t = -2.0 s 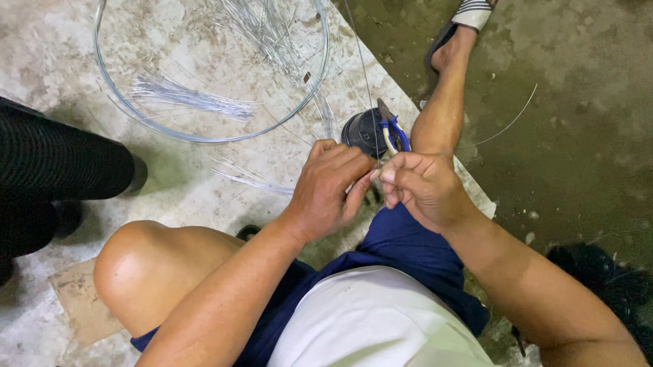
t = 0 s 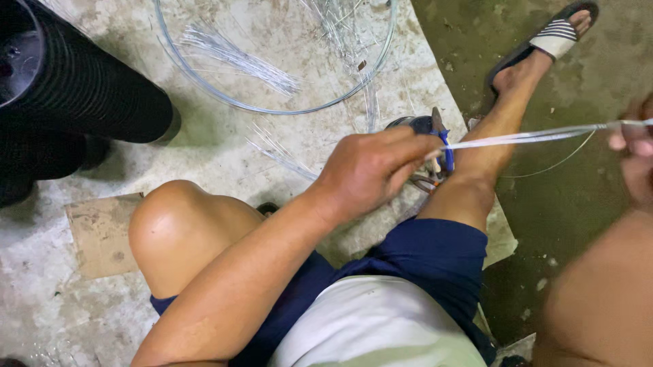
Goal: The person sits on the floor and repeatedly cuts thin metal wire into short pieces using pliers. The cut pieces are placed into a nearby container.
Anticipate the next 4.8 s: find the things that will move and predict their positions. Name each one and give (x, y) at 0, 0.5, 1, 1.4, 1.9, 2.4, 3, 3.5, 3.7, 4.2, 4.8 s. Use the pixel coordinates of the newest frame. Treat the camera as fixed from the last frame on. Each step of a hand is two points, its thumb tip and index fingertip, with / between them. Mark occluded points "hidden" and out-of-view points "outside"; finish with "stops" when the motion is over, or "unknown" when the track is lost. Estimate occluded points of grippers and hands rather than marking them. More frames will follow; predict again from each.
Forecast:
long bent wire strands: (510, 139) (269, 30) (248, 29) (242, 32) (282, 20) (327, 25) (349, 40) (365, 59) (368, 76) (375, 102) (375, 92)
single thin wire piece: hidden hidden (312, 109) (331, 124) (400, 183) (417, 185) (422, 173) (388, 167) (378, 162) (375, 175) hidden
left hand: (425, 158)/(437, 142) (269, 51)/(289, 47) (251, 70)/(268, 63) (247, 65)/(266, 60) (291, 63)/(307, 56) (328, 74)/(343, 67) (346, 83)/(360, 77) (364, 91)/(378, 83) (367, 90)/(380, 84) (373, 88)/(387, 81) (374, 86)/(389, 77)

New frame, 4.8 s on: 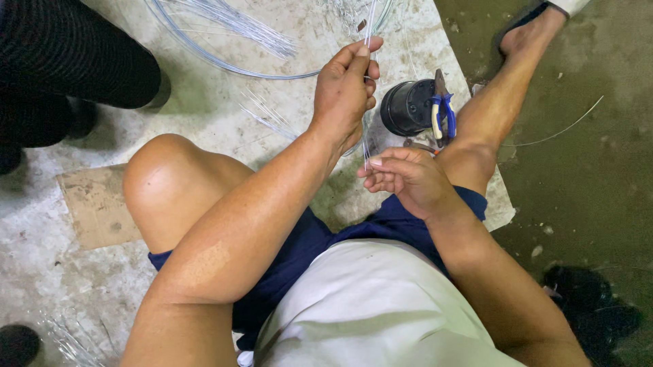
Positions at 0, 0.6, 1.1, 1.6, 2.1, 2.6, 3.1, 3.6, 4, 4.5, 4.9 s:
long bent wire strands: (367, 56) (369, 58) (377, 58) (375, 61) (409, 43) (453, 64) (453, 70) (453, 72) (441, 93) (438, 98) (437, 105)
left hand: (366, 50)/(381, 41) (369, 52)/(384, 46) (376, 55)/(393, 52) (374, 57)/(391, 51) (387, 76)/(398, 82) (400, 97)/(406, 96) (398, 101)/(404, 99) (398, 102)/(405, 98) (437, 101)/(439, 79) (429, 113)/(446, 89) (431, 110)/(436, 99)
right hand: (381, 161)/(370, 167) (381, 156)/(364, 160) (376, 158)/(374, 166) (376, 163)/(374, 171) (432, 107)/(417, 100) (509, 44)/(500, 32) (510, 55)/(502, 49) (513, 56)/(504, 57) (457, 88)/(456, 86) (449, 102)/(446, 106) (464, 111)/(455, 108)

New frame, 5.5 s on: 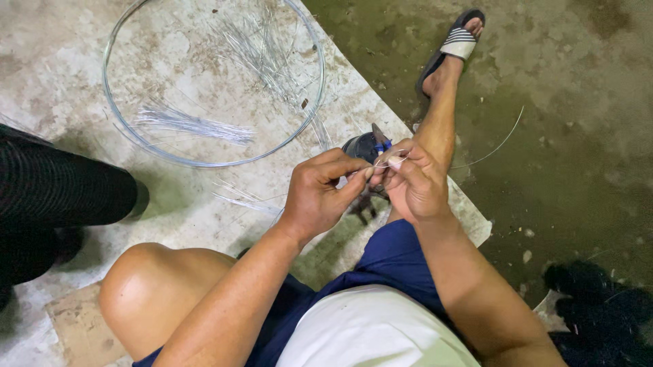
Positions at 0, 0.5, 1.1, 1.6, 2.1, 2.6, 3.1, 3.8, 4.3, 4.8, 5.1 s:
long bent wire strands: (372, 167) (369, 158) (357, 147) (334, 144) (338, 142) (344, 149) (370, 165) (353, 152) (366, 165) (355, 153) (353, 155)
left hand: (366, 174)/(368, 165) (362, 166)/(363, 164) (349, 150)/(356, 153) (328, 142)/(332, 140) (334, 144)/(335, 142) (342, 152)/(341, 146) (360, 171)/(362, 167) (347, 159)/(348, 152) (358, 172)/(361, 169) (348, 160)/(348, 152) (349, 164)/(349, 157)
right hand: (398, 161)/(393, 159) (387, 160)/(382, 158) (368, 149)/(362, 148) (348, 146)/(349, 140) (353, 152)/(353, 145) (353, 165)/(351, 156) (372, 149)/(371, 149) (368, 157)/(368, 153) (374, 156)/(372, 160) (364, 161)/(361, 159) (364, 164)/(366, 157)

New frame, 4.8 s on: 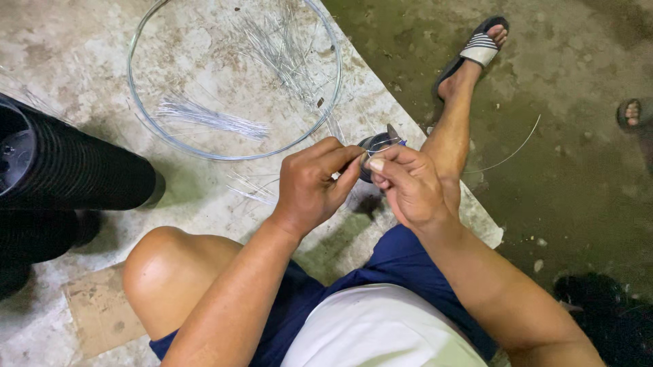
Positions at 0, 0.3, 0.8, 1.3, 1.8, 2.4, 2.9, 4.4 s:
long bent wire strands: (367, 155) (366, 157) (375, 171) (367, 164) (370, 173) (372, 163) (369, 164) (378, 174)
left hand: (361, 161)/(361, 153) (361, 164)/(361, 158) (368, 176)/(369, 171) (362, 170)/(360, 168) (365, 178)/(364, 173) (364, 170)/(363, 169) (362, 167)/(364, 170) (370, 180)/(368, 175)
right hand: (376, 163)/(373, 161) (376, 166)/(378, 159) (384, 154)/(377, 156) (375, 168)/(377, 156) (379, 178)/(380, 169) (384, 175)/(379, 159) (374, 169)/(377, 156) (390, 183)/(392, 168)

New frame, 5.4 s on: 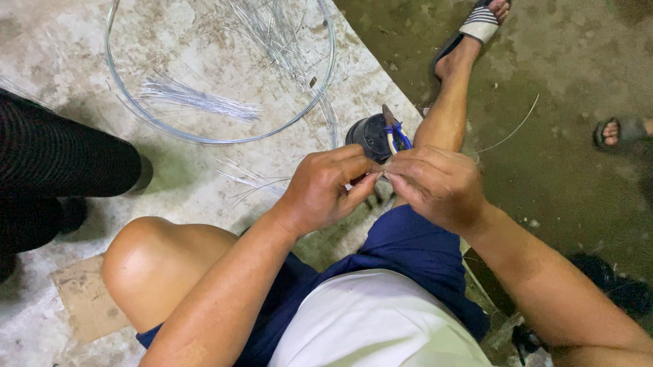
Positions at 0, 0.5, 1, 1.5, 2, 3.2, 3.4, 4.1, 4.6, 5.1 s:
long bent wire strands: (382, 172) (392, 168) (379, 175) (360, 164) (344, 139) (353, 140) (352, 141) (354, 140) (355, 141) (364, 141)
blue and cream handled pliers: (394, 127) (394, 127) (394, 127) (394, 127) (392, 132) (377, 169) stops
left hand: (376, 179)/(375, 173) (373, 179)/(381, 166) (369, 178)/(374, 168) (361, 163)/(358, 163) (343, 148)/(344, 144) (344, 148)/(342, 152) (346, 148)/(345, 154) (348, 147)/(351, 154) (349, 149)/(349, 155) (352, 149)/(363, 159)
right hand: (390, 174)/(393, 166) (420, 162)/(406, 173) (398, 182)/(389, 184) (360, 174)/(354, 175) (385, 156)/(406, 135) (376, 192)/(372, 187) (374, 190)/(373, 182) (374, 192)/(370, 185) (373, 187)/(374, 176) (375, 186)/(377, 176)

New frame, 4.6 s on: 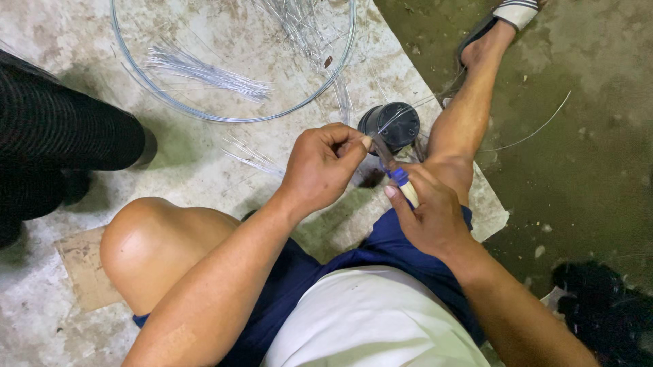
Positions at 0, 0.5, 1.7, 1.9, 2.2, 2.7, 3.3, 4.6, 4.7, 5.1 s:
left hand: (367, 144)/(367, 150) (371, 145)/(381, 156) (370, 150)/(366, 137) (368, 150)/(364, 145) (369, 149)/(363, 151) (367, 149)/(364, 144) (367, 145)/(368, 145) (369, 141)/(379, 150) (370, 141)/(380, 151) (372, 142)/(386, 146)

